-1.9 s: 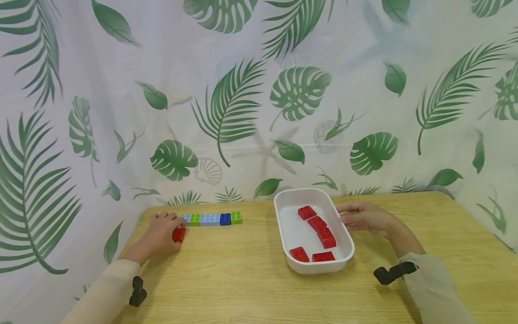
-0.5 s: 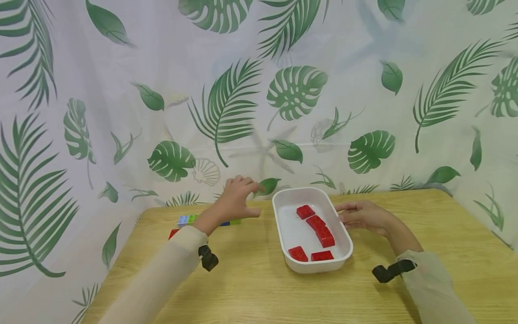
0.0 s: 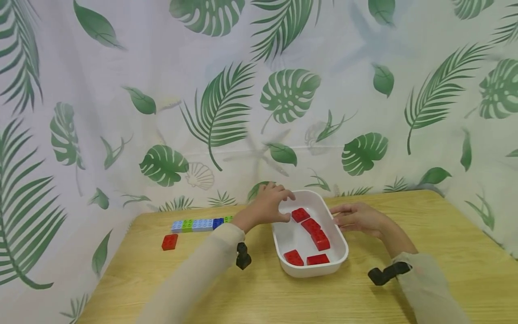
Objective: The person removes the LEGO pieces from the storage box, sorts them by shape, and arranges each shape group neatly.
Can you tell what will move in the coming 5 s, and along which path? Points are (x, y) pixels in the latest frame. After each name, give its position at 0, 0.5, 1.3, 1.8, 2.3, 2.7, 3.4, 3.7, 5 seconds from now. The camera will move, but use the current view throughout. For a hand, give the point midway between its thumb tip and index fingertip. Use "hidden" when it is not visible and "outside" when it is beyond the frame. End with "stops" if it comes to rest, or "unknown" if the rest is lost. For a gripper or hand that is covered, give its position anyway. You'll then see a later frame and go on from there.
red LEGO brick: (300, 215) (300, 215) (299, 217) (297, 220) (296, 224) (296, 223) (290, 206) (270, 198) (186, 233)
left hand: (297, 204) (303, 208) (304, 213) (304, 217) (302, 219) (303, 218) (297, 202) (278, 195) (203, 226)

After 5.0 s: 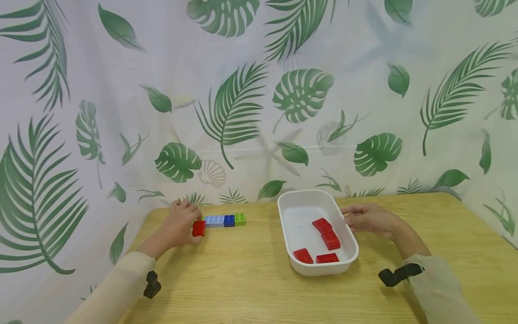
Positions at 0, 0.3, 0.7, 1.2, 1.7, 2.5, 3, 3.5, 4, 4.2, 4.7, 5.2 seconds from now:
left hand: (214, 222) (211, 227) (209, 230) (208, 231) (208, 232) (214, 225) (237, 208) (279, 209) (308, 230) (313, 239) (310, 244) (309, 241)

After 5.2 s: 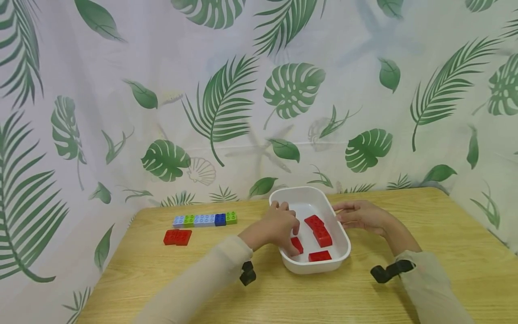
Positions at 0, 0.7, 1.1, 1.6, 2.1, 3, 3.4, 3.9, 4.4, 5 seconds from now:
red LEGO brick: (297, 245) (298, 240) (300, 237) (301, 223) (270, 212) (197, 225) (195, 231) (195, 236) stops
left hand: (301, 239) (304, 237) (307, 234) (307, 219) (280, 207) (213, 220) (211, 226) (212, 231) stops

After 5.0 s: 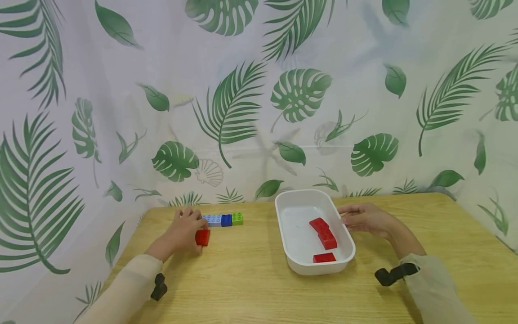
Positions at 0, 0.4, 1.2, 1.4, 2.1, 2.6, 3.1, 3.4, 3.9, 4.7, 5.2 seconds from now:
left hand: (217, 232) (216, 232) (217, 231) (217, 232) (225, 222) (265, 205) (308, 206) (317, 210) (322, 217) (320, 219) (318, 220)

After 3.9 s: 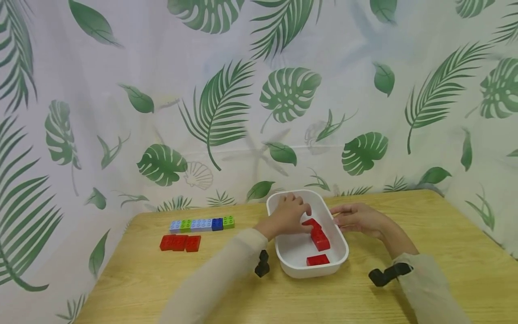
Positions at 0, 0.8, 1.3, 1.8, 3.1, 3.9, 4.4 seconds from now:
red LEGO brick: (312, 225) (311, 225) (308, 226) (306, 227) (300, 220) (271, 203) (234, 201)
left hand: (314, 217) (313, 219) (311, 221) (311, 223) (307, 216) (281, 200) (247, 199)

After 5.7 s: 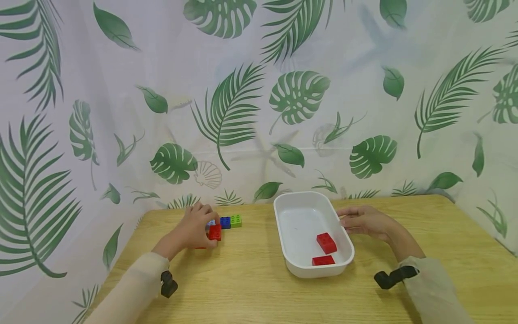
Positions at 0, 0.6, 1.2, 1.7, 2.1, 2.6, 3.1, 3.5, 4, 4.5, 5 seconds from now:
left hand: (229, 227) (228, 232) (228, 233) (229, 233) (234, 230) (256, 218) (299, 218) (320, 228) (328, 233) (320, 235) (315, 235)

